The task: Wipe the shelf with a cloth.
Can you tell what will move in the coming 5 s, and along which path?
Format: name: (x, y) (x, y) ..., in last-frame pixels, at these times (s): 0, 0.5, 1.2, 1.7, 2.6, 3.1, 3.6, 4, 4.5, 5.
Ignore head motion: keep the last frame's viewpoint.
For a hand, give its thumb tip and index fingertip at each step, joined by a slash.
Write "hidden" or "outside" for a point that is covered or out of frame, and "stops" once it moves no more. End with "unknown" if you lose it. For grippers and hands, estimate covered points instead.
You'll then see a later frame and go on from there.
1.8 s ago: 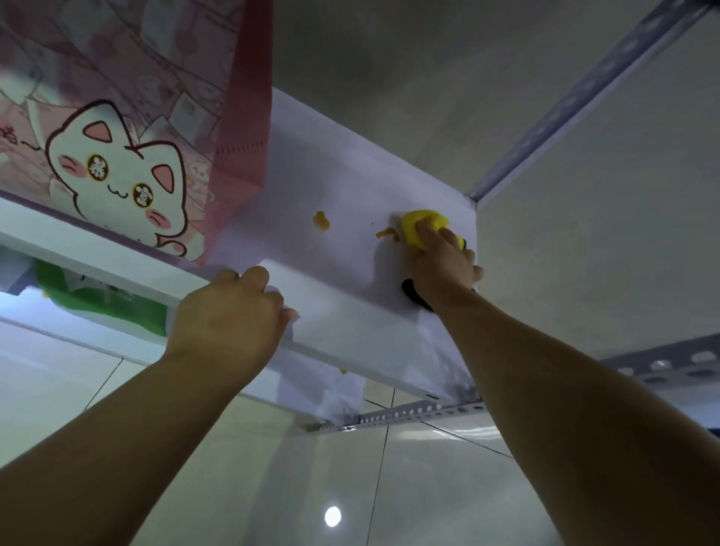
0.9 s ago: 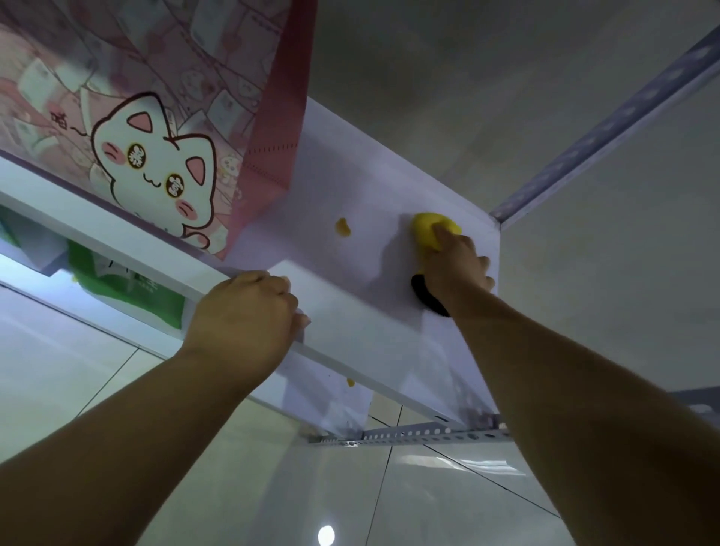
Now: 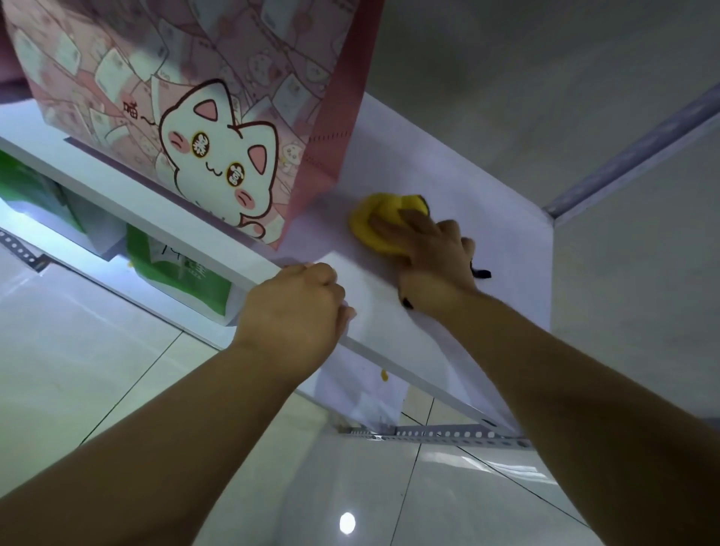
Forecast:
yellow cloth with black trim: (386, 222) (442, 229) (483, 209) (498, 198) (498, 300) (363, 362) (368, 402) (321, 407) (152, 264) (206, 233)
pink patterned bag with a large cat: (197, 96) (197, 96) (197, 96) (197, 96) (197, 96) (197, 96) (197, 96) (197, 96) (197, 96) (216, 41)
left hand: (358, 294)/(346, 287) (360, 284)/(340, 284) (380, 276)/(369, 275) (367, 290)/(353, 288) (350, 307)/(360, 301) (274, 379)/(293, 324) (186, 420)/(217, 340) (41, 315)/(71, 237) outside (3, 43)/outside
right hand: (401, 257)/(379, 209) (445, 268)/(429, 219) (489, 241)/(491, 198) (501, 225)/(505, 190) (498, 345)/(494, 288) (364, 375)/(358, 326) (376, 422)/(373, 353) (323, 390)/(324, 331) (149, 115)/(337, 115) (235, 136)/(317, 127)

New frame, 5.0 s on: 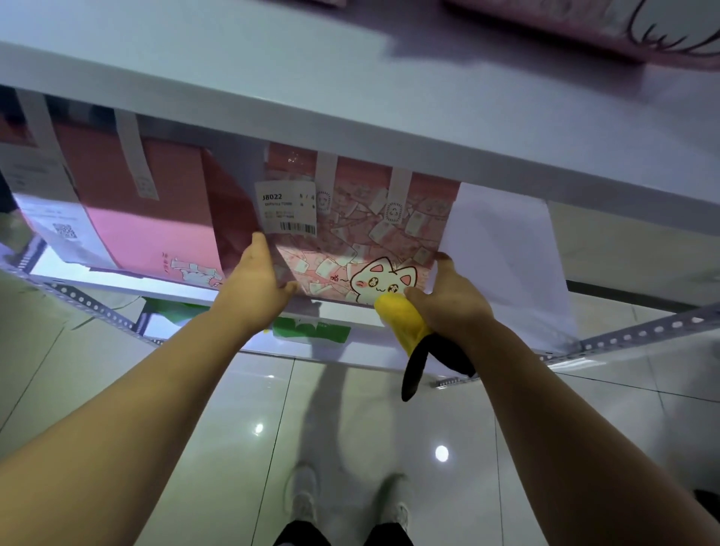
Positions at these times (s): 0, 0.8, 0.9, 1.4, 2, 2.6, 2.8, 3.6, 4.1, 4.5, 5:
yellow cloth with black trim: (409, 329) (524, 315) (540, 311) (566, 328) (468, 402) (302, 301) (293, 281) (251, 256) (246, 267) (257, 285) (282, 287)
pink patterned bag with a large cat: (358, 227) (451, 242) (464, 243) (483, 247) (476, 243) stops
left hand: (297, 284)/(271, 245) (399, 274)/(389, 229) (413, 268)/(401, 224) (441, 281)/(426, 241) (352, 380)/(339, 340) (241, 352)/(234, 324) (248, 332)/(239, 299) (218, 336)/(214, 298) (206, 331)/(212, 294) (206, 331)/(212, 292) (215, 335)/(212, 294)
right hand: (407, 284)/(429, 257) (520, 281)/(540, 262) (532, 277)/(553, 258) (551, 291)/(579, 263) (445, 344)/(456, 324) (311, 276)/(330, 263) (305, 275)/(319, 252) (276, 256)/(281, 238) (276, 262)/(275, 244) (286, 284)/(281, 265) (308, 285)/(306, 264)

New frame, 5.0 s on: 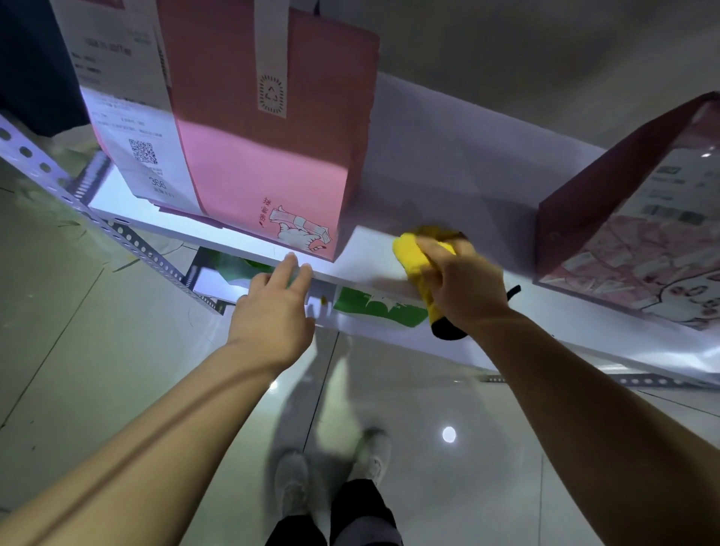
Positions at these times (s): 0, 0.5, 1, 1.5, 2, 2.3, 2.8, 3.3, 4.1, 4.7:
yellow cloth with black trim: (421, 265) (486, 246) (470, 226) (470, 226) (470, 226) (470, 226) (470, 226) (490, 236) (489, 276) (199, 204)
plain pink bag with a long receipt: (231, 118) (231, 118) (231, 118) (245, 126) (336, 129) (373, 146) (373, 148) (368, 102) stops
left hand: (306, 310)/(305, 260) (331, 308)/(313, 270) (221, 273)/(189, 219) (165, 184)/(103, 111) (252, 156)/(222, 122) (302, 151)/(267, 77) (291, 169)/(271, 106) (348, 256)/(339, 227) (364, 308)/(352, 284) (158, 284)/(154, 251)
right hand: (424, 263)/(421, 235) (422, 257)/(439, 223) (329, 230)/(359, 185) (335, 206)/(356, 187) (411, 177)/(433, 146) (444, 184)/(455, 148) (446, 190)/(466, 169) (467, 273)/(480, 255) (462, 303)/(464, 275) (261, 254)/(265, 209)

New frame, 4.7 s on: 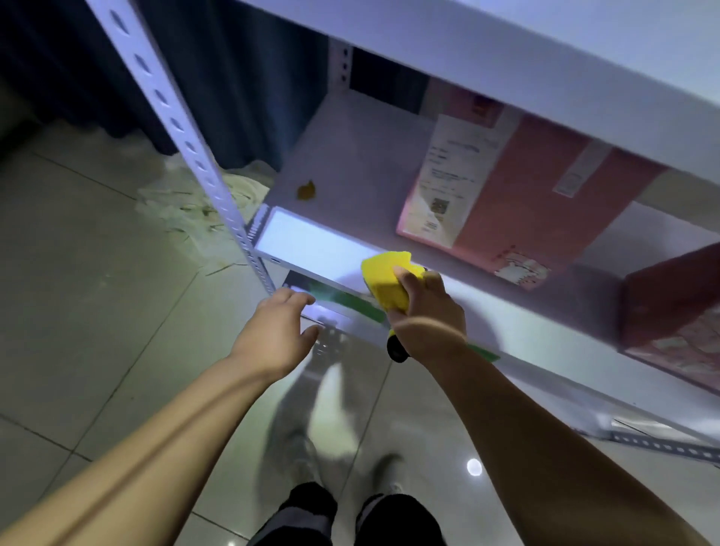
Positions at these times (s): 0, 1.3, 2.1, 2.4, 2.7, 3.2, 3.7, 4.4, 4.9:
yellow cloth with black trim: (390, 284) (285, 205) (306, 175) (269, 217) (297, 177) (296, 192) (294, 272) (471, 446) (616, 507)
left hand: (317, 323)/(312, 294) (285, 301)/(290, 274) (281, 276)/(294, 262) (282, 280)/(293, 266) (278, 287)/(291, 274) (280, 288)/(287, 270) (296, 366)/(298, 346) (403, 427)/(402, 400) (521, 478)/(516, 454)
right hand: (392, 305)/(396, 267) (309, 210)/(287, 191) (335, 179)/(318, 153) (307, 218)/(279, 204) (325, 186)/(307, 158) (322, 195)/(305, 171) (329, 264)/(306, 244) (459, 416)/(442, 391) (590, 485)/(573, 456)

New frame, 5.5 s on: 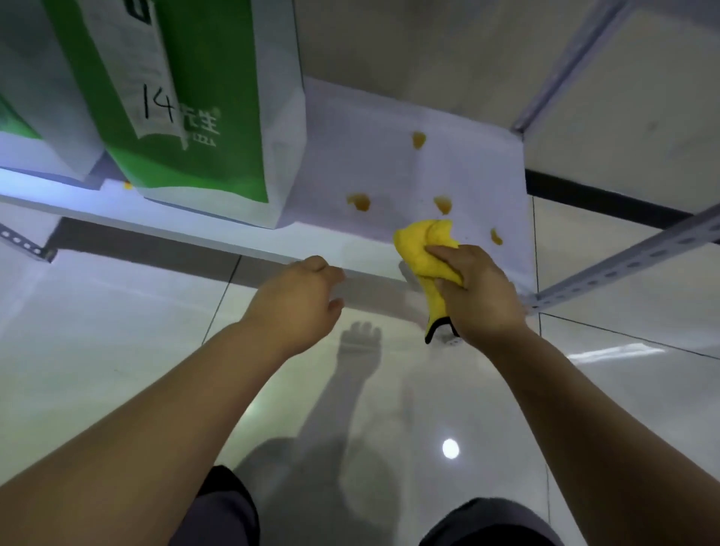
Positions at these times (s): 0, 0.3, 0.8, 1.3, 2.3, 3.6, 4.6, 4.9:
yellow cloth with black trim: (429, 259) (415, 244) (409, 226) (351, 216) (399, 223) (483, 219) (431, 167) (441, 139)
left hand: (342, 295)/(342, 269) (335, 285)/(338, 253) (333, 273)/(330, 244) (323, 263)/(324, 258) (342, 262)/(348, 257) (388, 264)/(388, 264) (375, 229)/(370, 217) (373, 227)/(372, 216)
right hand: (440, 276)/(428, 243) (427, 259)/(417, 227) (419, 237)/(406, 212) (361, 232)/(342, 209) (412, 244)/(395, 213) (467, 253)/(470, 213) (443, 200)/(433, 156) (442, 169)/(444, 130)

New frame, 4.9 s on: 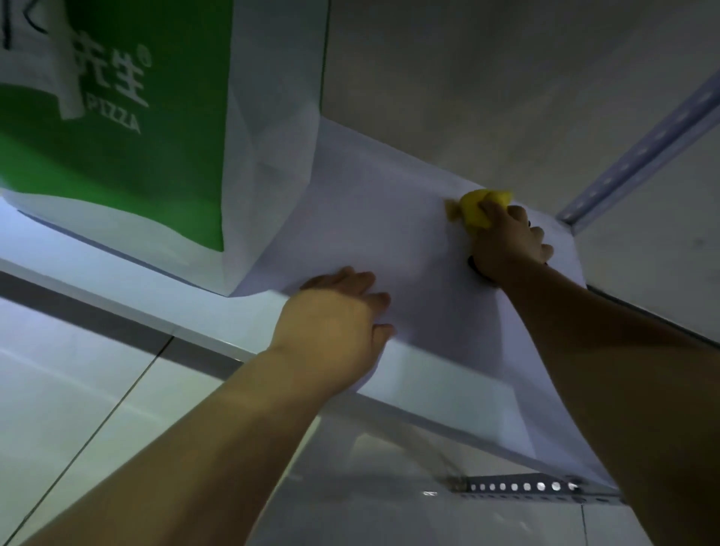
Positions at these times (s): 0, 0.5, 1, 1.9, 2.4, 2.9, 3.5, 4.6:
yellow cloth with black trim: (484, 212) (471, 204) (439, 215) (496, 341) (516, 350) (528, 386) stops
green pizza bag marked 14: (146, 118) (146, 118) (146, 118) (146, 118) (146, 118) (146, 118) (92, 2) (400, 99)
left hand: (393, 319)/(387, 297) (393, 313)/(389, 295) (381, 337)/(375, 316) (394, 375)/(376, 359) (372, 457)/(352, 409) (246, 334)/(252, 297) outside (270, 203)/(276, 149)
right hand: (481, 249)/(486, 202) (481, 244)/(476, 192) (452, 239)/(438, 205) (491, 370)/(460, 319) (499, 383)/(472, 321) (325, 306)/(344, 266) (224, 211)/(250, 191) (453, 261)/(452, 244)

